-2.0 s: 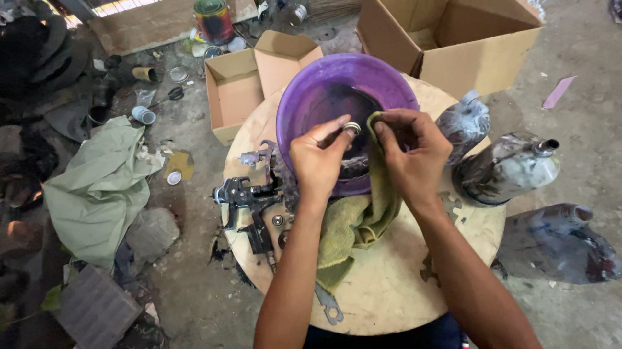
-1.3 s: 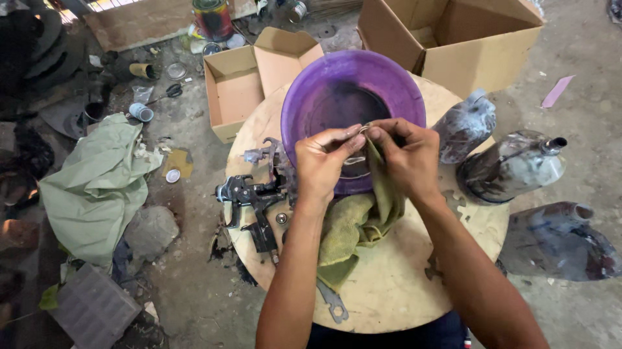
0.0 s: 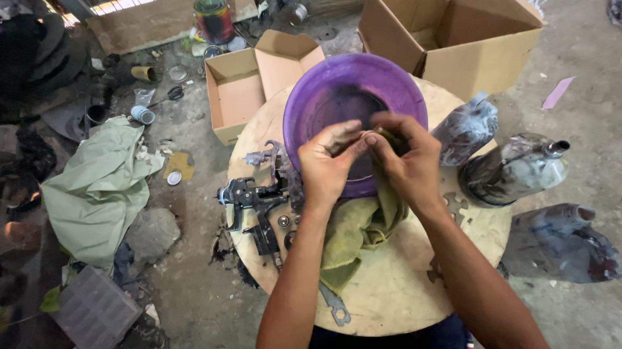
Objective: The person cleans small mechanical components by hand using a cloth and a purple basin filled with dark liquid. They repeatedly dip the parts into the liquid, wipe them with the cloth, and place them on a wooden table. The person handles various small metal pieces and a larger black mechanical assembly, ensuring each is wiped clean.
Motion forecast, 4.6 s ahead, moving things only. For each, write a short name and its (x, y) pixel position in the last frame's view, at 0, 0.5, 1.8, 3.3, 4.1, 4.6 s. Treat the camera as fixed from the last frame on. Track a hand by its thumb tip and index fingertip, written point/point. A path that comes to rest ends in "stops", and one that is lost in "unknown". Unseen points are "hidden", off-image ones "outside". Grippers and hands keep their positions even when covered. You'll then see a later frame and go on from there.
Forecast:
small round metal nozzle: (368, 135) (364, 137) hidden (306, 252) stops
olive green cloth: (362, 219) (361, 222) (359, 223) (382, 241) stops
black spray gun body: (252, 202) (252, 202) (252, 202) (252, 204) (245, 208) (272, 197)
left hand: (367, 139)/(360, 124) (358, 140)/(357, 126) (354, 158)/(363, 149) (270, 217)/(252, 206) (259, 225)/(246, 218) (273, 233)/(277, 201)
right hand: (380, 130)/(381, 119) (372, 142)/(371, 131) (385, 132)/(387, 122) (420, 249)/(412, 229) (423, 249)/(411, 224) (406, 264)/(404, 217)

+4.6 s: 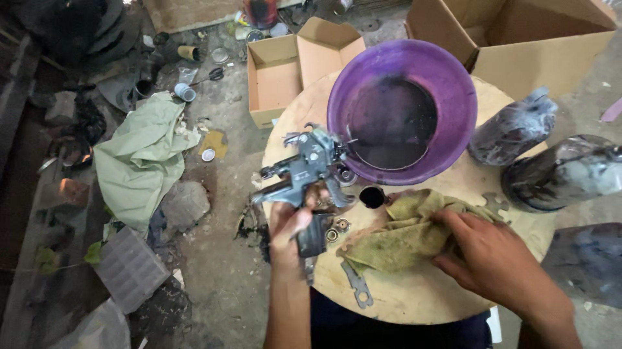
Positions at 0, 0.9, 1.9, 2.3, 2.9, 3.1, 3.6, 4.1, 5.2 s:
olive green cloth: (408, 233) (430, 236) stops
black spray gun body: (306, 174) (387, 189) (403, 155) (402, 147) (393, 157) (390, 160) (396, 140) (409, 122) (415, 134)
left hand: (302, 211)/(308, 182) (372, 209)/(394, 178) (360, 149)/(352, 140) (335, 142)/(321, 127) stops
right hand: (431, 260)/(434, 212) (386, 242)/(399, 217) (438, 182)/(436, 145) (436, 138)/(450, 129) (389, 136)/(397, 136) (389, 131)/(392, 118) (402, 97)/(405, 84) (432, 105)/(431, 90) (448, 154)/(452, 133)

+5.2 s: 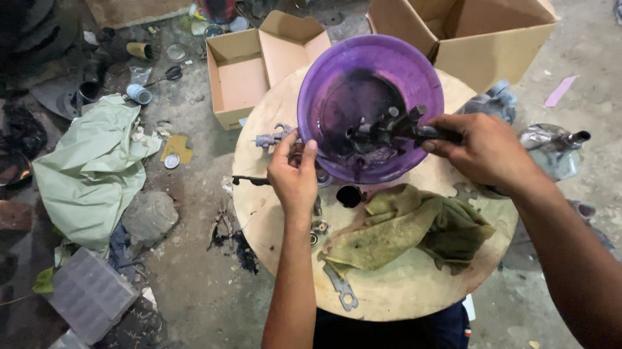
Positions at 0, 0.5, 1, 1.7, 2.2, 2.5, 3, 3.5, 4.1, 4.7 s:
black spray gun body: (394, 129) (369, 149) (363, 138) (384, 134) (384, 136) (351, 149) (389, 128) (391, 132) (365, 146) hidden
right hand: (427, 149)/(428, 127) (392, 120)/(410, 117) (388, 116)/(398, 110) (417, 153)/(424, 141) (429, 138)/(431, 129) (382, 130)/(393, 131) (419, 146)/(426, 133) (440, 141)/(437, 125) (371, 122)/(370, 110) (358, 131)/(361, 124)

